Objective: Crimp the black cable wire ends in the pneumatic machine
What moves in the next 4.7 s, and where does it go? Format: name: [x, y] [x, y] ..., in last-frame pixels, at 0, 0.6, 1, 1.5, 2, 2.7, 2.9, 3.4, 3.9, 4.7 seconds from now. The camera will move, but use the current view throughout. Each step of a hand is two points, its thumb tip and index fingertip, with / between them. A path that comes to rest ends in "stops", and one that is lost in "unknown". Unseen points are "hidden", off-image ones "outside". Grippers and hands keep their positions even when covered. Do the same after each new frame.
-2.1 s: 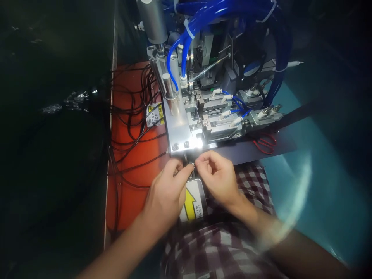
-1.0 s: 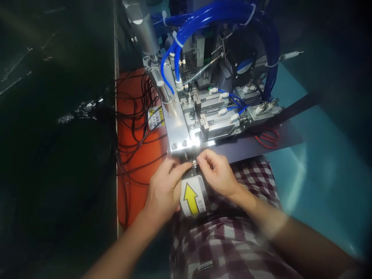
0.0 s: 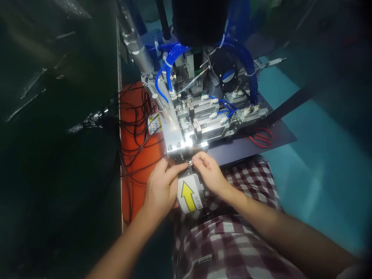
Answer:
black cable with metal plug: [189, 164] [189, 164] [184, 165] [171, 171] [167, 171] [162, 150] [160, 152] [158, 156] [162, 161] [162, 161]
black cable with metal plug: hidden hidden hidden hidden hidden hidden hidden hidden [161, 185] [184, 212]
left hand: [175, 171]/[187, 167] [180, 173]/[189, 166] [170, 175]/[181, 169] [144, 178]/[155, 176] [131, 193]/[145, 174] [134, 162]/[143, 150] [136, 160]/[145, 149] [123, 179]/[134, 173] [148, 188]/[154, 182] [176, 216]/[182, 211]
right hand: [192, 157]/[198, 167] [193, 159]/[198, 167] [193, 158]/[198, 167] [192, 158]/[197, 168] [191, 159]/[197, 168] [224, 174]/[221, 182] [218, 192]/[227, 201] unknown

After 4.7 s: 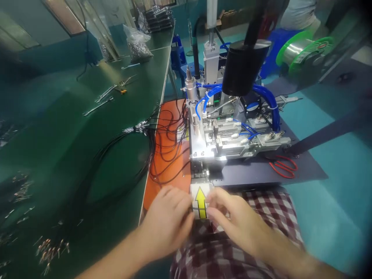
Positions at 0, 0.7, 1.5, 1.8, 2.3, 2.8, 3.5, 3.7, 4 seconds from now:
black cable with metal plug: [198, 208] [206, 180] [205, 179] [204, 182] [205, 180] [204, 181] [207, 185] [207, 184] [207, 180]
left hand: [192, 210]/[197, 208] [207, 185]/[211, 180] [206, 177]/[204, 177] [205, 177]/[202, 184] [205, 179]/[203, 186] [205, 180]/[203, 186] [210, 187]/[205, 191] [210, 186]/[206, 191] [207, 179]/[204, 186]
right hand: [211, 206]/[208, 210] [210, 180]/[212, 187] [208, 182]/[210, 187] [206, 186]/[207, 193] [206, 179]/[208, 183] [207, 182]/[209, 187] [208, 185]/[211, 189] [208, 181]/[211, 186] [210, 175]/[212, 183]

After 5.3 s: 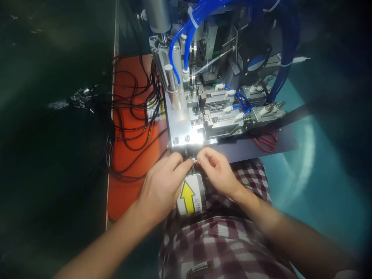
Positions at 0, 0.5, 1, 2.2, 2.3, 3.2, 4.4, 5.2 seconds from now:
right hand: [198, 156]/[202, 165] [197, 155]/[202, 165] [198, 156]/[201, 165] [198, 156]/[201, 165] [198, 156]/[202, 165] [198, 164]/[200, 169] [196, 155]/[201, 163] [199, 154]/[203, 167]

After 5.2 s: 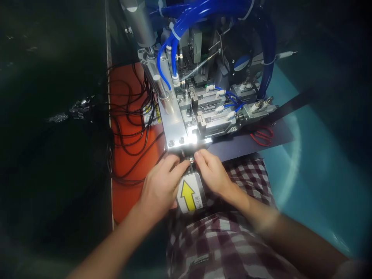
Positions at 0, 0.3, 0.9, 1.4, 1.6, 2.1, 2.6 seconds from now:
black cable with metal plug: [191, 161] [191, 161] [192, 161] [190, 162] [190, 162] [168, 170] [168, 169]
left hand: [180, 170]/[189, 162] [180, 170]/[189, 161] [179, 171]/[188, 164] [178, 170]/[188, 164] [177, 170]/[187, 164] [149, 180]/[160, 174] [144, 189]/[163, 169]

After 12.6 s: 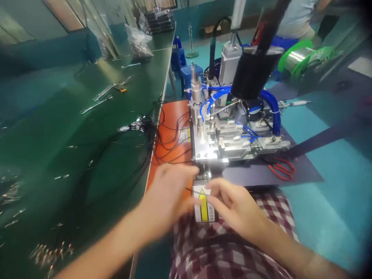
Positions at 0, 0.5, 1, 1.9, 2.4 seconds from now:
black cable with metal plug: [196, 192] [206, 187] [207, 180] [200, 183] [203, 179]
left hand: [191, 187]/[187, 172] [198, 194]/[201, 197] [208, 182]/[211, 176] [202, 175]/[200, 185] [204, 176]/[199, 185]
right hand: [212, 198]/[206, 192] [214, 185]/[215, 192] [209, 180]/[211, 186] [203, 186]/[204, 192] [205, 181]/[206, 184]

